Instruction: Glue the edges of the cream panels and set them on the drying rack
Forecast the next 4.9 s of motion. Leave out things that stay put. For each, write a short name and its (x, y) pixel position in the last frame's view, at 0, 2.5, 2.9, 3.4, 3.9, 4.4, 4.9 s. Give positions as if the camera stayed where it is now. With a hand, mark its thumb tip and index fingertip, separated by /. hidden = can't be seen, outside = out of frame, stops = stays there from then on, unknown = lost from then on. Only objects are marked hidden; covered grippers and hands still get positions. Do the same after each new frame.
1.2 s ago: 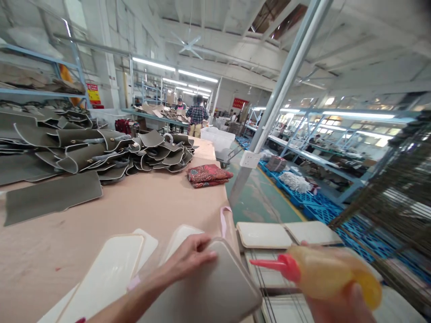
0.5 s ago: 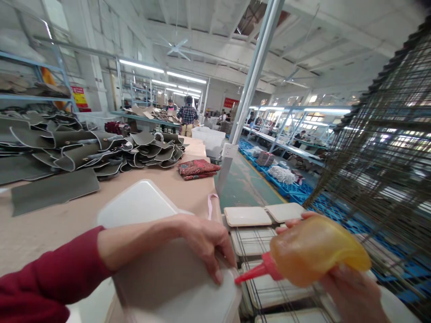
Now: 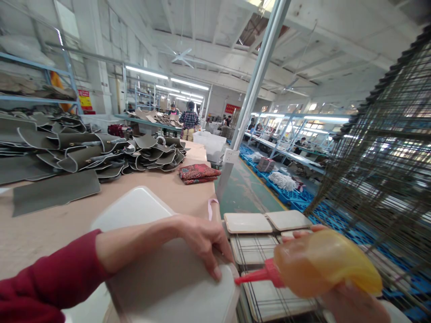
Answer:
amber glue bottle with red nozzle: (320, 263) hidden (282, 250) (273, 243) (266, 246) (266, 253) (270, 259)
cream rounded rectangular panel: (165, 269) (154, 262) (159, 257) (162, 257) (163, 260) (173, 255) (177, 253)
left hand: (221, 285)/(235, 281) (197, 208)/(201, 209) (194, 204)/(195, 203) (191, 199)/(190, 201) (192, 198)/(190, 201) (195, 192)/(191, 194) (193, 189)/(191, 191)

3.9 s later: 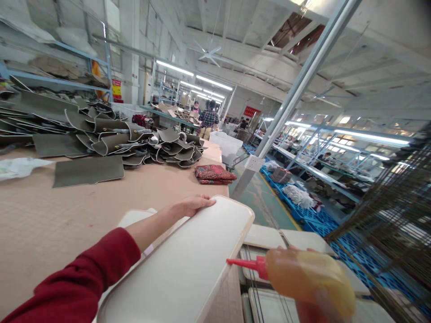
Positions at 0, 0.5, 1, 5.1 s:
amber glue bottle with red nozzle: (306, 278) (307, 287) (307, 293) hidden
cream rounded rectangular panel: (185, 262) (194, 259) (197, 256) (212, 228)
left hand: (219, 204)/(214, 205) (222, 197)/(216, 198) (218, 193)/(215, 194) (230, 214)/(224, 210)
right hand: (319, 284)/(314, 256) (321, 296)/(312, 260) (323, 301)/(308, 264) unknown

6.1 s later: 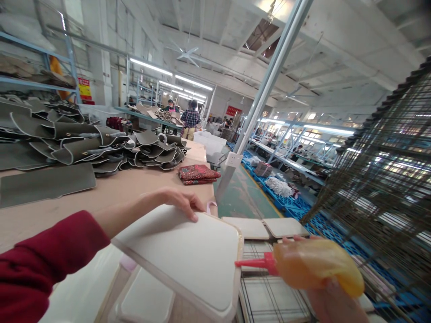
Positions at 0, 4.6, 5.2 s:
amber glue bottle with red nozzle: (313, 265) hidden (267, 219)
cream rounded rectangular panel: (185, 254) (201, 222) (205, 231)
left hand: (199, 225)/(201, 227) (206, 193)/(204, 194) (213, 203)/(212, 204)

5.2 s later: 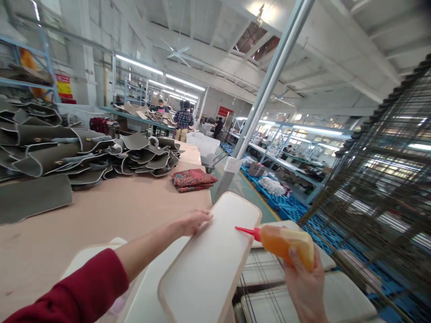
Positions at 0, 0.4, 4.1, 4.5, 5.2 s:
amber glue bottle with red nozzle: (284, 242) (303, 288) hidden hidden outside
cream rounded rectangular panel: (210, 260) (226, 263) hidden hidden hidden
cream rounded rectangular panel: (152, 287) (152, 287) (162, 291) (180, 274) outside
left hand: (218, 224)/(216, 222) (233, 235)/(237, 229) (178, 252)/(178, 236) (183, 247)/(185, 234) outside
right hand: (291, 243)/(298, 234) (310, 299)/(320, 284) unknown

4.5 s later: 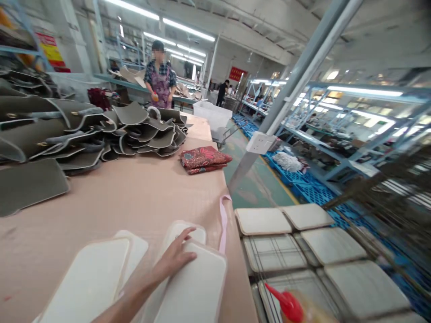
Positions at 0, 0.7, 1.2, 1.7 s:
cream rounded rectangular panel: (193, 289) outside hidden hidden
left hand: (196, 252)/(196, 231) outside unknown

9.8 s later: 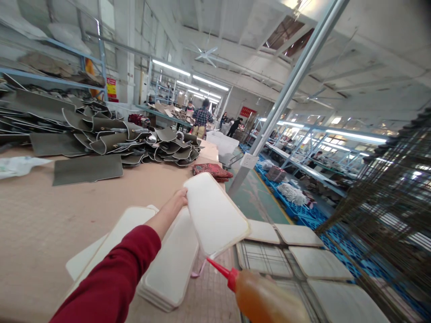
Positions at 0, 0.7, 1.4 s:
cream rounded rectangular panel: hidden (231, 223) (225, 235)

